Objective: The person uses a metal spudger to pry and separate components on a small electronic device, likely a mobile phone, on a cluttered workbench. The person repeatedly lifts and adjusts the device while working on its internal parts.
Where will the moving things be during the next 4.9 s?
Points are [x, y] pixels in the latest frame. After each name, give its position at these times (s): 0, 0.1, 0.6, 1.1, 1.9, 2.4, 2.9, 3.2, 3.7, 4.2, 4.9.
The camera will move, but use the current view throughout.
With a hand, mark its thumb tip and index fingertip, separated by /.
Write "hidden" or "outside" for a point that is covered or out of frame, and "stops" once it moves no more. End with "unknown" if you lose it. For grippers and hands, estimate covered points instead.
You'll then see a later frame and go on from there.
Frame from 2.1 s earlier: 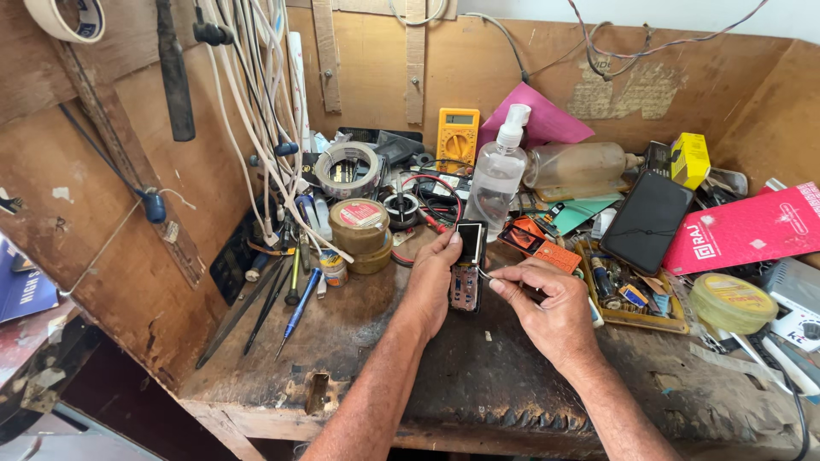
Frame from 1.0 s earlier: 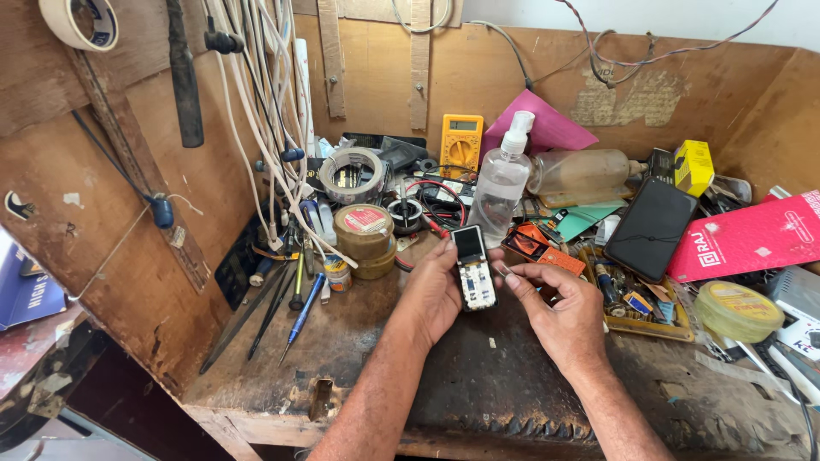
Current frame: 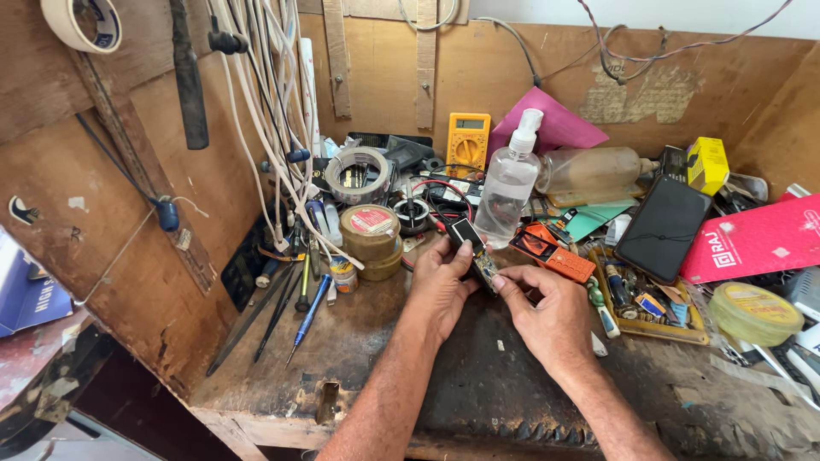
thin metal prying tweezers: [510, 283] [510, 283] [517, 287] [514, 278] [523, 280] [518, 262] [507, 253] [504, 252] [497, 248] [502, 249] [513, 272]
left hand: [468, 244]/[474, 234] [469, 243]/[475, 235] [477, 245]/[471, 232] [479, 242]/[465, 228] [440, 235]/[458, 226] [496, 255]/[460, 222] [494, 256]/[452, 215] [492, 255]/[451, 215] [491, 249]/[448, 220] [496, 255]/[464, 220] [498, 270]/[473, 216]
right hand: [499, 281]/[502, 274] [497, 282]/[501, 275] [501, 282]/[509, 276] [510, 280]/[518, 273] [510, 276]/[517, 265] [520, 268]/[526, 261] [500, 256]/[508, 252] [495, 253]/[502, 253] [489, 252]/[501, 258] [498, 248]/[501, 259] [511, 252]/[510, 262]

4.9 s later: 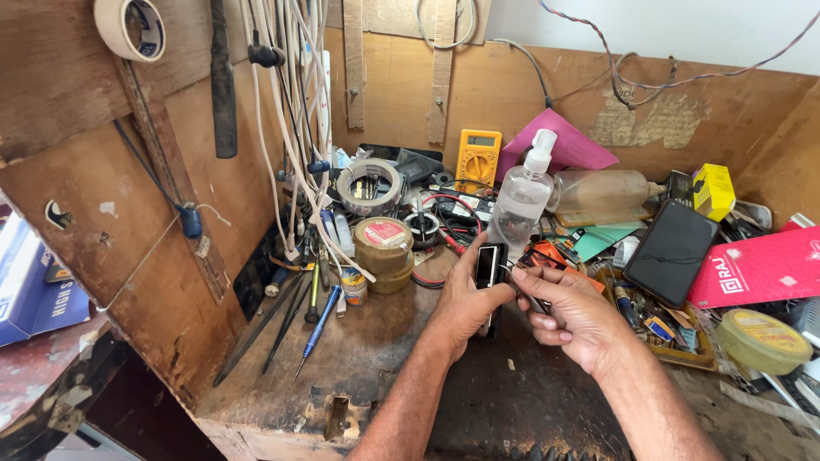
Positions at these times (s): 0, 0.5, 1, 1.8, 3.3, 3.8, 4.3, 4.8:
phone circuit board with small screen: [487, 275] [476, 275] [479, 281] [471, 281] [474, 270] [482, 270] stops
thin metal prying tweezers: [525, 293] [529, 295] [517, 296] [520, 296] [520, 291] [522, 263] [509, 253] [511, 256]
left hand: [511, 290]/[485, 235] [503, 274]/[493, 248] [495, 261]/[481, 242] [479, 264]/[490, 259] [497, 277]/[464, 230] [505, 276]/[474, 234] [508, 278]/[483, 244] [510, 281]/[497, 254]
right hand: [523, 273]/[522, 283] [526, 278]/[525, 291] [500, 300]/[500, 298] [507, 303]/[504, 306] [530, 287]/[523, 291] [527, 262]/[538, 272] [508, 255]/[528, 253] [515, 259]/[533, 265]

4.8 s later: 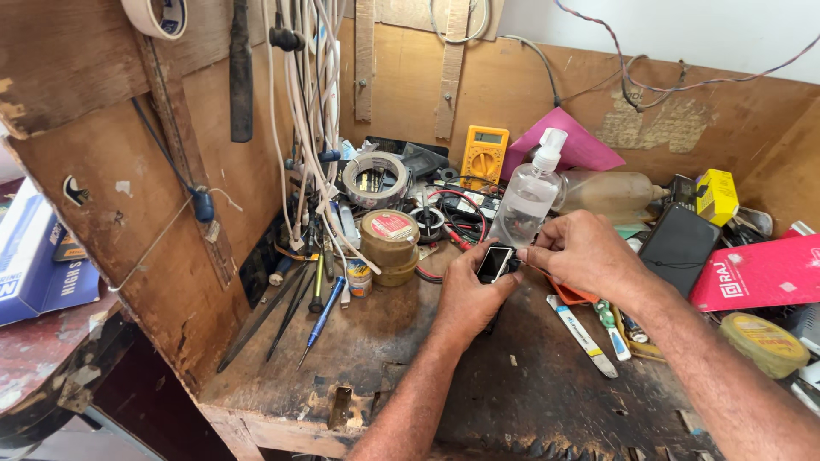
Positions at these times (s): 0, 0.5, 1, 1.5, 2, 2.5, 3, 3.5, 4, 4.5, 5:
phone circuit board with small screen: [493, 269] [492, 268] [495, 270] [501, 272] [506, 271] [506, 272] [506, 273] [504, 273] [502, 273] [486, 265] [475, 273]
black plastic phone housing: [511, 268] [507, 279] [508, 283] [517, 278] [520, 277] [519, 277] [519, 277] [517, 277] [516, 277] [501, 283] [494, 276]
thin metal prying tweezers: [519, 252] [530, 272] [534, 282] [533, 281] [530, 283] [536, 288] [532, 289] [522, 291] [533, 296] [545, 287] [543, 302]
left hand: [518, 277]/[505, 250] [505, 266]/[501, 242] [508, 279]/[499, 241] [512, 292]/[501, 242] [519, 297]/[503, 240] [517, 297]/[501, 243] [514, 300]/[498, 245] [515, 297]/[496, 245] [520, 295]/[491, 244] [503, 274]/[500, 239] [473, 245]/[503, 247]
right hand: [524, 255]/[541, 262] [539, 272]/[537, 290] [537, 286]/[541, 294] [540, 285]/[549, 293] [532, 286]/[545, 288] [530, 287]/[542, 289] [526, 288]/[541, 287] [524, 294]/[545, 293] [527, 296]/[542, 296] [549, 286]/[557, 297] [531, 297]/[545, 303]

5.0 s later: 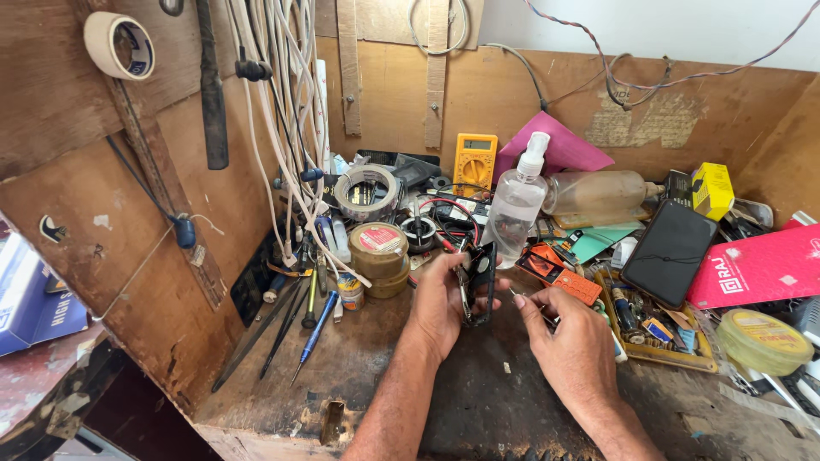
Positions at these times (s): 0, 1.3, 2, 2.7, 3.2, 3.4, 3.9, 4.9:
phone circuit board with small screen: [463, 282] [456, 286] [466, 286] [466, 286] [473, 286] [468, 291] [463, 294] [478, 287]
black plastic phone housing: [482, 283] [470, 282] [498, 281] stops
thin metal prying tweezers: [532, 307] [525, 324] [543, 324] [548, 324] [550, 325] [545, 326] [532, 329] [533, 330]
left hand: [459, 254]/[490, 254] [446, 252]/[468, 246] [463, 255]/[472, 243] stops
right hand: [519, 302]/[534, 307] [499, 309]/[518, 300] [514, 299]/[522, 298] [519, 299]/[526, 299] [517, 298]/[526, 299] [512, 304]/[523, 300] [500, 313]/[516, 303] [527, 298]/[530, 310]

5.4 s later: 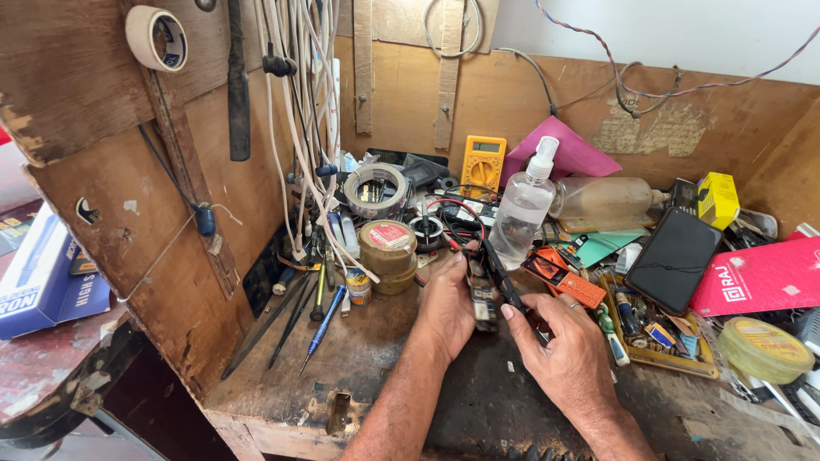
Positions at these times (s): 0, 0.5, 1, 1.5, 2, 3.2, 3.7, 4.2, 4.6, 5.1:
phone circuit board with small screen: [482, 295] [486, 298] [487, 314] [499, 332] [499, 332] [499, 332] [484, 320] stops
black plastic phone housing: [502, 279] [503, 282] [505, 280] [505, 291] [492, 296] [477, 290] [472, 287] [486, 285] stops
thin metal prying tweezers: [539, 332] [541, 332] [526, 315] [528, 315] [528, 313] [526, 302] hidden hidden hidden hidden
left hand: [459, 254]/[477, 240] [462, 257]/[480, 246] [466, 255]/[472, 248] [476, 270]/[472, 246] [474, 312]/[487, 277] [470, 301]/[466, 281] [462, 298]/[461, 278] [457, 305]/[473, 297] [468, 317]/[466, 307] [459, 313]/[469, 298]
right hand: [507, 314]/[524, 305] [509, 313]/[524, 306] [537, 299]/[544, 288] [541, 304]/[539, 284] [533, 305]/[529, 283] [532, 311]/[538, 301] [495, 333]/[500, 305] [506, 324]/[508, 301] stops

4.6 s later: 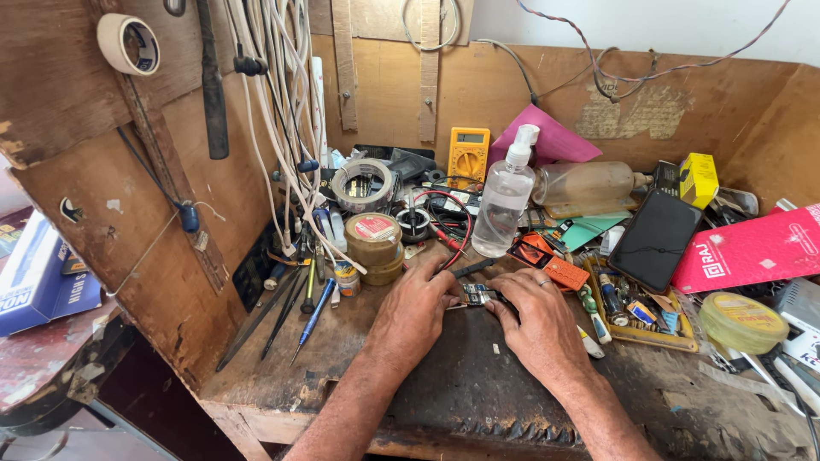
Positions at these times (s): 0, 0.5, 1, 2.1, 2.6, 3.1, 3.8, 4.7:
black plastic phone housing: [466, 270] [466, 264] [469, 268] [471, 257] [474, 255] [472, 259] [470, 272] [471, 266]
left hand: [452, 300]/[451, 291] [444, 297]/[452, 282] [439, 297]/[455, 289] [435, 272]/[451, 266] [430, 272]/[456, 245] [427, 273]/[449, 242] [429, 288]/[446, 275] [436, 291]/[450, 279]

